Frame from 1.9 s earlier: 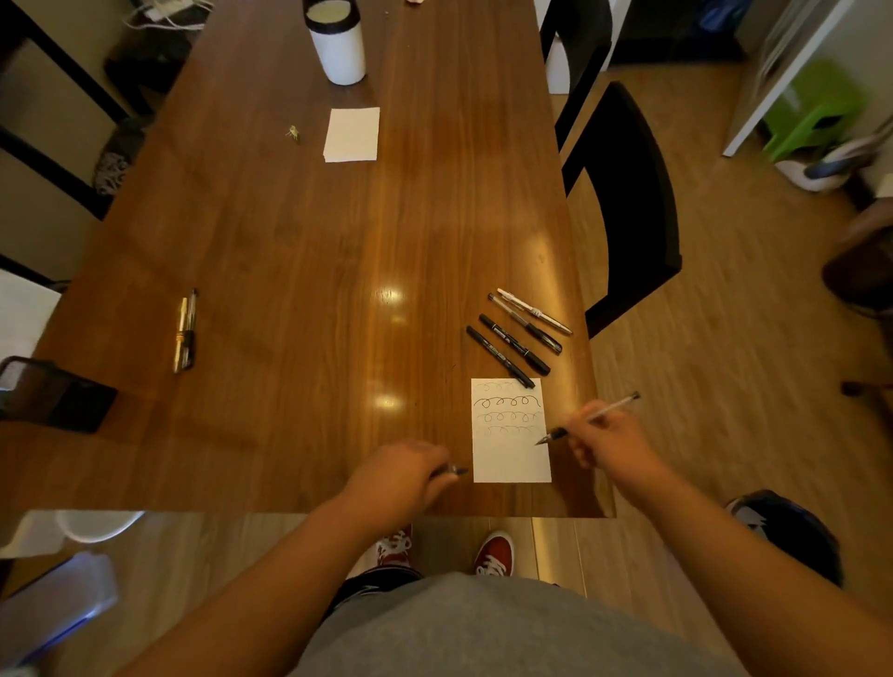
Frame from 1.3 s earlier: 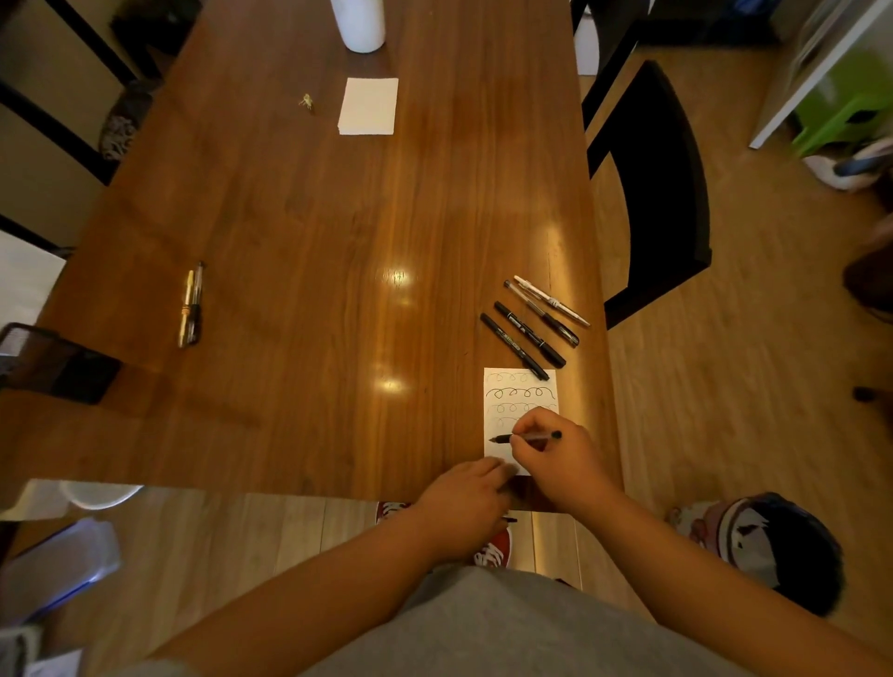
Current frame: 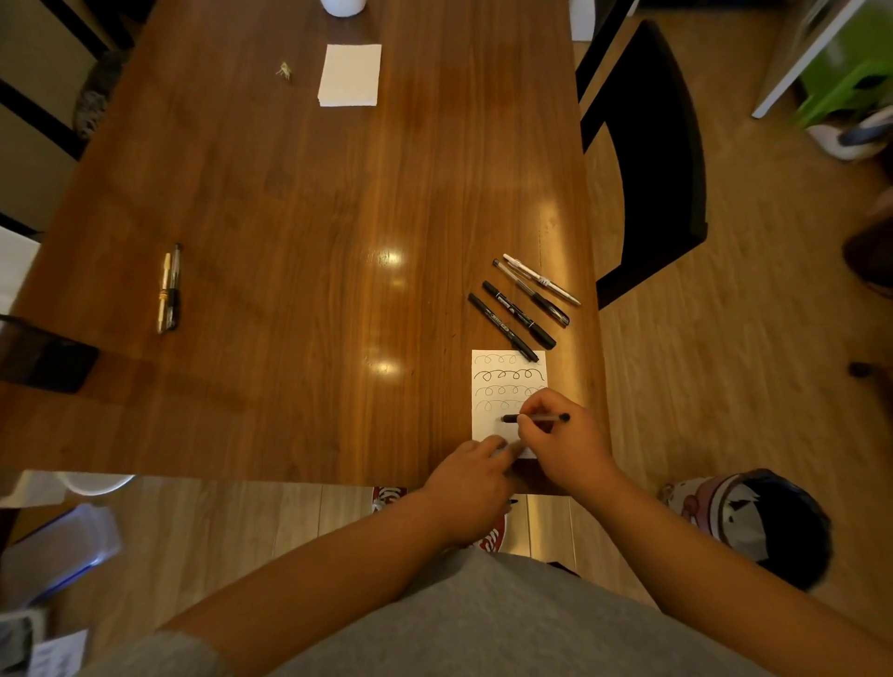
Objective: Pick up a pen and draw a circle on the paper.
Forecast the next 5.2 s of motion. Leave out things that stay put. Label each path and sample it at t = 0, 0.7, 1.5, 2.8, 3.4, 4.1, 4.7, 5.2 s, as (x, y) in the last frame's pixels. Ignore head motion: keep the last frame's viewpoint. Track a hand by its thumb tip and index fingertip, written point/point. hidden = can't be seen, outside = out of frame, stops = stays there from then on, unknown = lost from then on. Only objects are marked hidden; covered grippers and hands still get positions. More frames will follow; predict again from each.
clear gel pen with black grip: (534, 417) (546, 422) (573, 423) (590, 417) (633, 429) (652, 470) outside outside
left hand: (518, 494)/(520, 472) (531, 495)/(526, 478) (542, 486)/(535, 468) (550, 487)/(541, 470) (556, 453)/(543, 453) (593, 463)/(584, 456) (892, 617)/(858, 627) (877, 616)/(847, 603)
right hand: (517, 416)/(518, 418) (529, 420)/(531, 422) (556, 421)/(557, 423) (573, 413)/(573, 416) (627, 421)/(620, 431) (642, 459)/(638, 463) outside outside

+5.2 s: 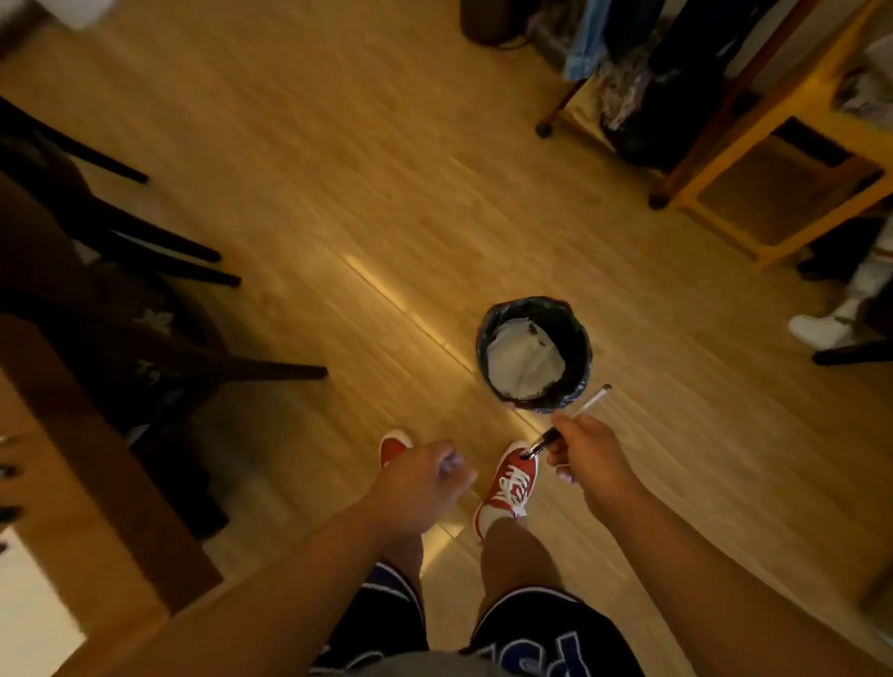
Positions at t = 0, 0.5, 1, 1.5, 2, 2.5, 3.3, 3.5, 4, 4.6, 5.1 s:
clear gel pen with black grip: (567, 422) (519, 369) hidden hidden hidden hidden hidden hidden hidden hidden hidden
left hand: (476, 467)/(463, 469) (440, 444)/(436, 447) (417, 432)/(411, 442) (328, 533)/(329, 535) outside outside outside outside outside outside outside
right hand: (555, 416)/(549, 434) (511, 370)/(513, 378) (496, 399)/(496, 407) (386, 497)/(396, 508) outside outside outside outside outside outside outside

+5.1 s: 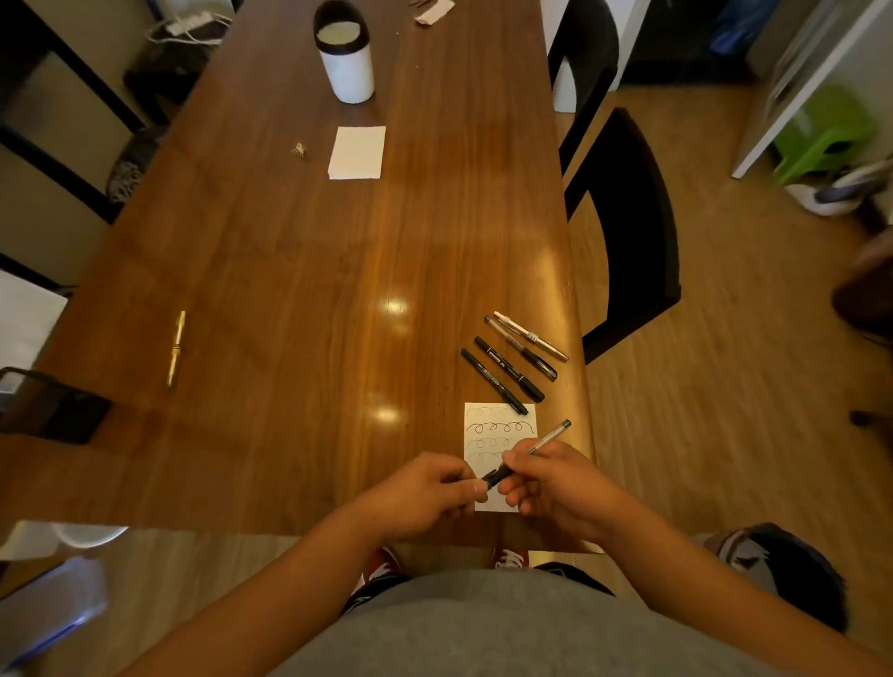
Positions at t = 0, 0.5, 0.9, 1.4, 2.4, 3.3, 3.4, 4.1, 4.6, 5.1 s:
clear gel pen with black grip: (526, 455) (539, 445) (587, 446) (519, 471) (517, 475) (528, 471) (535, 472) (544, 472) (546, 481) (564, 476)
left hand: (486, 481)/(484, 501) (497, 469)/(500, 491) (451, 502)/(447, 503) (500, 547)/(501, 525) (509, 543)/(504, 525) (512, 543)/(509, 523) (516, 545)/(514, 527) (520, 544)/(518, 527) (522, 538)/(523, 520) (526, 540)/(522, 520)
right hand: (501, 453)/(497, 468) (514, 444)/(509, 458) (565, 447)/(559, 452) (504, 472)/(501, 474) (503, 476)/(500, 473) (515, 472)/(514, 468) (520, 474)/(520, 470) (530, 472)/(529, 468) (530, 480)/(532, 480) (549, 475)/(548, 472)

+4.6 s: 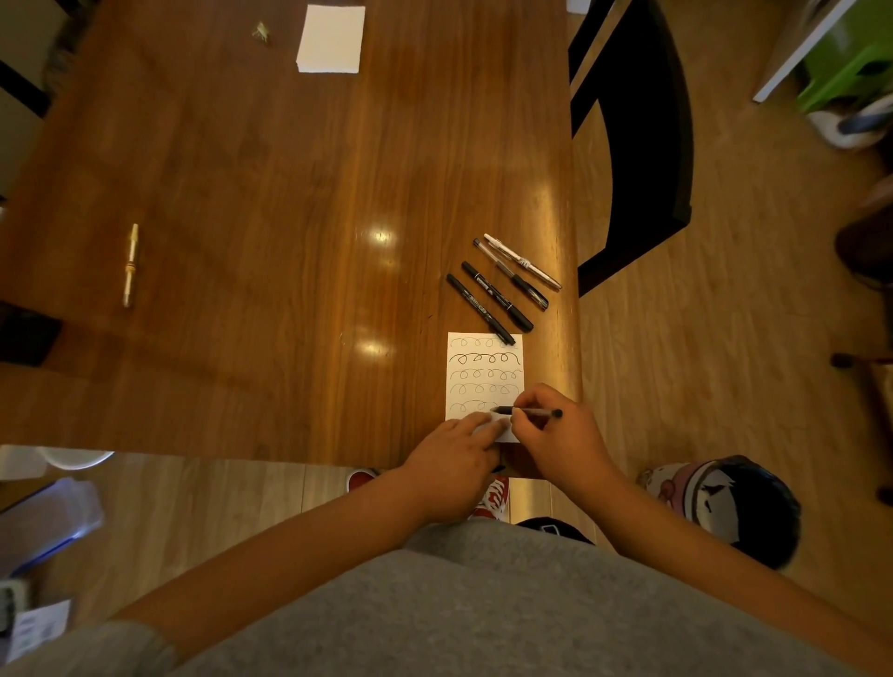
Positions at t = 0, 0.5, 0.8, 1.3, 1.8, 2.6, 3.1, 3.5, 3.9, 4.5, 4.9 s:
clear gel pen with black grip: (526, 412) (545, 407) (547, 414) (554, 408) (586, 395) (568, 373) (540, 304) (536, 271) (544, 246) (526, 260) (533, 265)
left hand: (498, 467)/(500, 449) (502, 468)/(499, 450) (503, 467)/(504, 447) (504, 465)/(508, 445) (508, 451)/(503, 436) (515, 396)/(515, 387) (505, 347)/(521, 361) (503, 347)/(499, 343) (483, 408)/(471, 364) (481, 409)/(467, 365) (450, 384)/(446, 370)
right hand: (509, 411)/(511, 410) (530, 406)/(528, 403) (532, 412)/(532, 414) (539, 405)/(538, 407) (574, 392)/(570, 388) (557, 371)/(548, 375) (534, 303)/(520, 323) (524, 270)/(526, 285) (538, 249)/(549, 251) (522, 264)/(533, 266) (515, 324)/(520, 325)

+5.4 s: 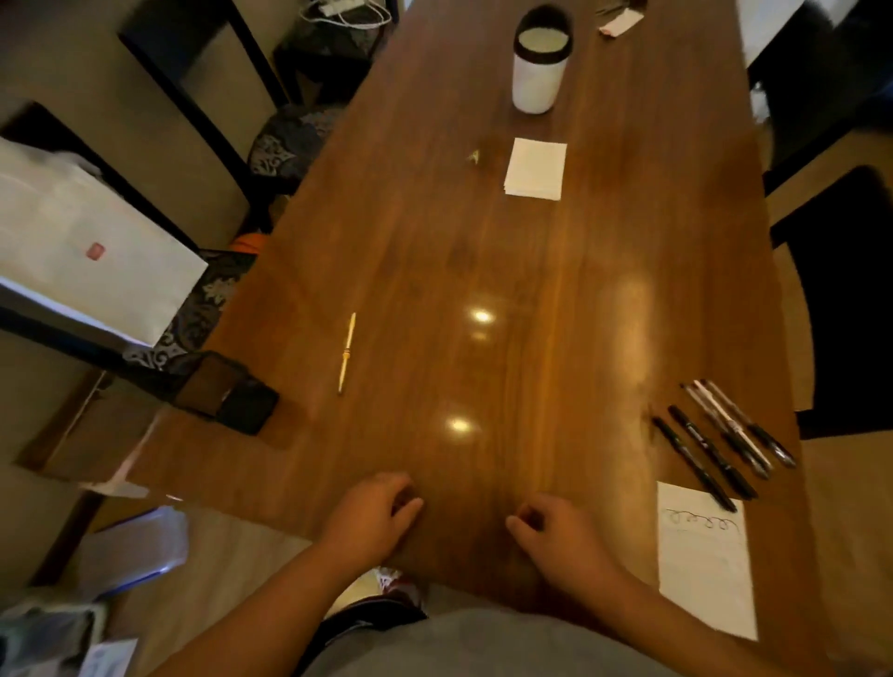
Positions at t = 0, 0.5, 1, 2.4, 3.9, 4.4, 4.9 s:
gold pen: (346, 353) (346, 353) (340, 347) (722, 587) (703, 597) (719, 609) (722, 608)
left hand: (422, 497)/(418, 493) (307, 487)/(311, 434) (299, 487)/(307, 432) (568, 593)/(559, 572) (634, 648)/(654, 598) (647, 646)/(669, 596) (648, 642)/(669, 598)
right hand: (506, 517)/(516, 531) (348, 415)/(353, 424) (324, 325)/(349, 334) (755, 530)/(732, 565) (685, 587)/(699, 598) (701, 598)/(716, 612) (705, 598)/(721, 612)

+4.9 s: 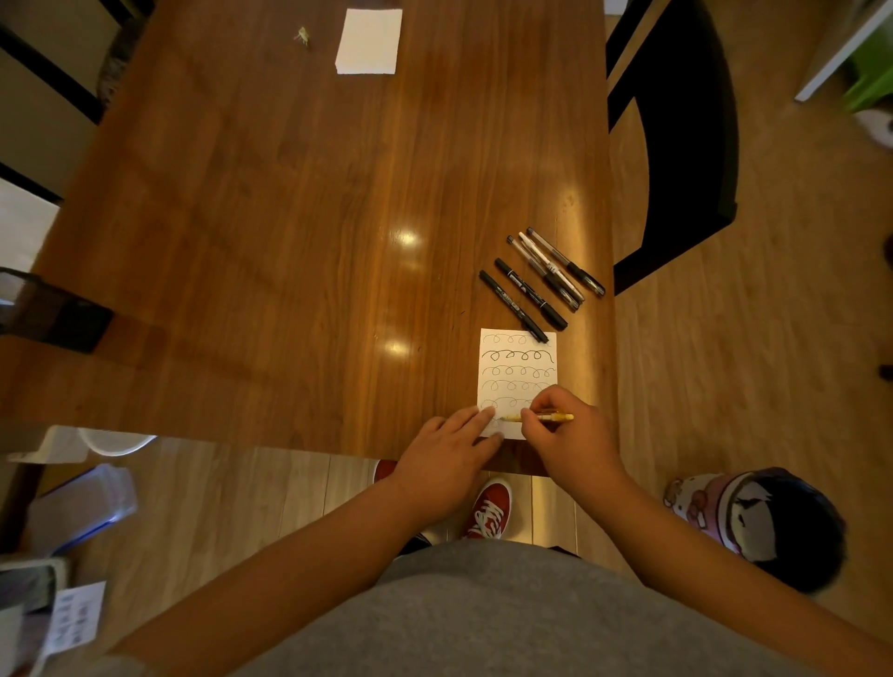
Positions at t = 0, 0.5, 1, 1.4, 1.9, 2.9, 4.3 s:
gold pen: (536, 417) (549, 426) (554, 420) (567, 426) (566, 424) (581, 427) (602, 434)
left hand: (484, 461)/(504, 423) (490, 463)/(516, 425) (499, 467)/(524, 426) (510, 467)/(530, 425) (517, 462)/(535, 426) (525, 468)/(544, 428) (531, 468)/(551, 427)
right hand: (521, 412)/(528, 418) (533, 420)/(538, 422) (538, 414)/(542, 418) (550, 420)/(554, 422) (551, 416)/(554, 419) (565, 420)/(567, 422) (588, 424)/(589, 431)

